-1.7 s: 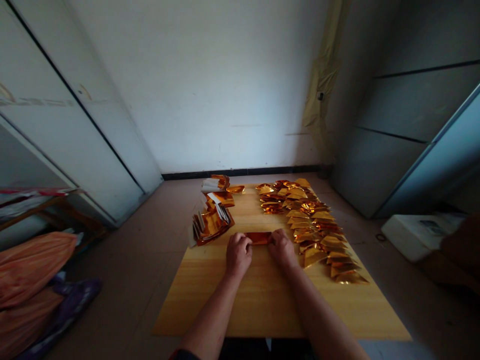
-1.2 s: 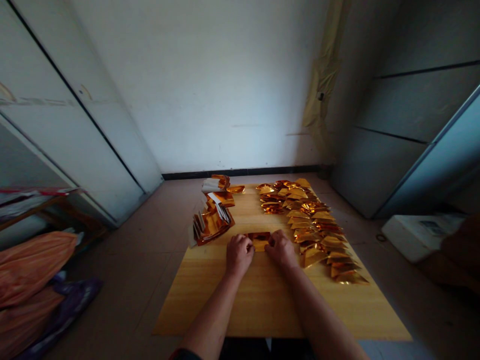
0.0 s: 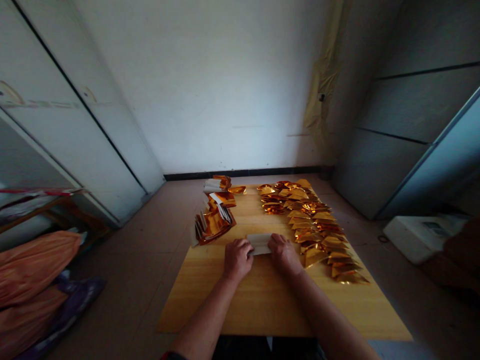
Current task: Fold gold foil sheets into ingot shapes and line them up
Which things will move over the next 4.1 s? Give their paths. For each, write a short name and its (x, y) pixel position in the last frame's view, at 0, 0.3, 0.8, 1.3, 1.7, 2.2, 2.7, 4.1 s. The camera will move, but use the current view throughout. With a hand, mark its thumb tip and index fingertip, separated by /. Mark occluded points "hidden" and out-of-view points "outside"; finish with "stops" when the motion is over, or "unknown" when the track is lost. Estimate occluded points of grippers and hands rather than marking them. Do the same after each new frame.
left hand: (248, 256)/(254, 251) (253, 259)/(255, 252) (253, 249)/(253, 247) (251, 249)/(252, 233) (251, 249)/(256, 235) (254, 247)/(257, 246) (256, 259)/(259, 249) (257, 255)/(261, 253)
right hand: (274, 251)/(268, 249) (269, 260)/(268, 252) (271, 247)/(266, 238) (269, 244)/(264, 232) (270, 244)/(267, 244) (268, 253)/(267, 252) (269, 263)/(267, 255) (269, 251)/(269, 253)

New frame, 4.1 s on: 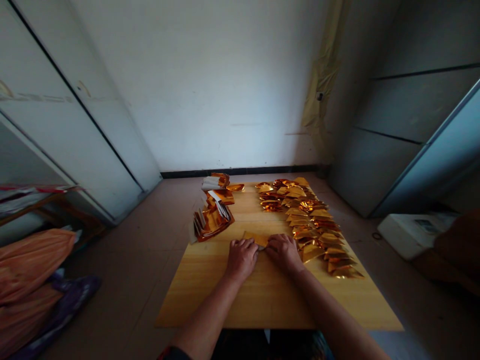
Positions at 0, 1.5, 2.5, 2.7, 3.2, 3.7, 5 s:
right hand: (267, 247)/(267, 249) (264, 247)/(267, 244) (262, 254)/(257, 253) (262, 252)/(258, 252) (263, 250)/(260, 252) (264, 248)/(260, 250) (259, 245)/(258, 246)

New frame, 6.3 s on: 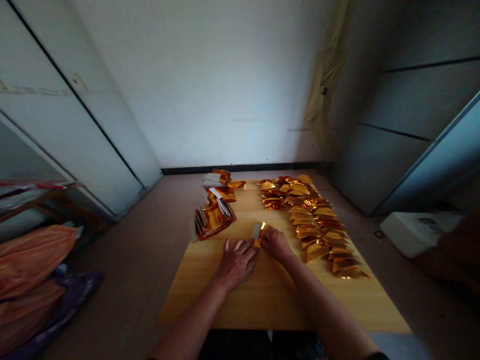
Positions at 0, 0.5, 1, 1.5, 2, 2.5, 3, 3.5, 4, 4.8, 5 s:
left hand: (252, 261)/(259, 249) (253, 261)/(259, 250) (253, 260)/(259, 251) (246, 242)/(250, 242) (248, 246)/(250, 240) (251, 247)/(252, 240) (250, 248)/(254, 242) (249, 244)/(255, 241) (250, 244)/(254, 241) (253, 255)/(256, 247) (253, 255)/(256, 247)
right hand: (264, 239)/(263, 240) (264, 238)/(263, 240) (268, 238)/(263, 239) (260, 247)/(261, 248) (263, 247)/(263, 249) (263, 247)/(264, 250) (264, 246)/(263, 248) (260, 245)/(261, 244) (262, 244)/(263, 248) (266, 240)/(263, 242) (266, 237)/(265, 239)

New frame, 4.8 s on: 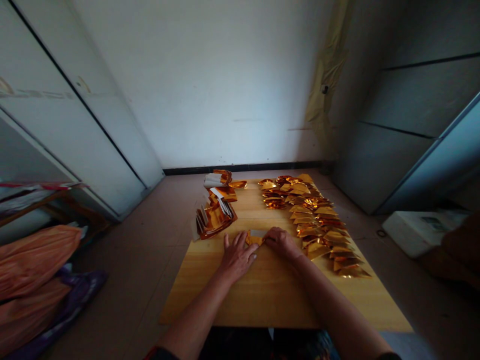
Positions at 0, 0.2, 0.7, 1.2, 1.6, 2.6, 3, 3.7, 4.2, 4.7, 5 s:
left hand: (254, 254)/(257, 246) (254, 254)/(257, 246) (255, 255)/(259, 242) (256, 256)/(261, 245) (254, 249)/(257, 247) (251, 240)/(257, 235) (254, 241)/(257, 236) (249, 242)/(257, 239) (248, 241)/(255, 242) (253, 245)/(256, 242) (256, 245)/(255, 243)
right hand: (266, 239)/(263, 241) (266, 237)/(266, 238) (265, 237)/(267, 238) (268, 236)/(265, 236) (267, 240)/(259, 240) (260, 248)/(259, 249) (263, 246)/(260, 248) (268, 244)/(263, 244) (263, 246)/(261, 246) (262, 242)/(257, 245) (261, 244)/(257, 248)

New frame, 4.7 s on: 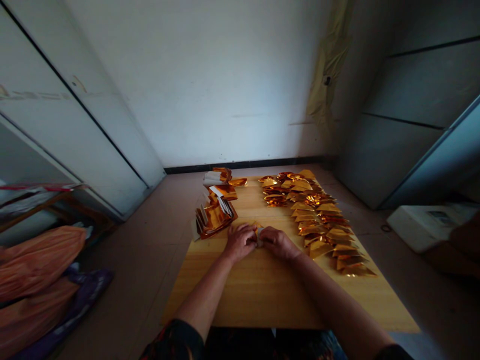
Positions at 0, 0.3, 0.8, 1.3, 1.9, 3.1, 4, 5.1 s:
left hand: (254, 244)/(257, 241) (257, 244)/(256, 241) (257, 245)/(256, 241) (256, 242)/(257, 240) (257, 244)/(257, 240) (254, 235)/(261, 234) stops
right hand: (263, 241)/(258, 244) (262, 243)/(258, 246) (262, 239)/(261, 240) (262, 236)/(261, 238) (267, 236)/(262, 236) (264, 248)/(264, 252) (270, 246)/(270, 245) (269, 241)/(272, 242)

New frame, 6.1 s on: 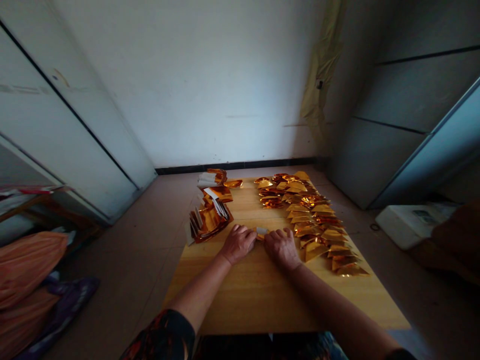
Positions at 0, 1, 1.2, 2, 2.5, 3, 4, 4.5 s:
right hand: (266, 239)/(267, 242) (271, 232)/(270, 233) (271, 231)/(271, 233) (271, 230)/(271, 231) (269, 230)/(266, 233) (269, 232)/(267, 232) (266, 235)/(266, 233) (266, 235)/(267, 233)

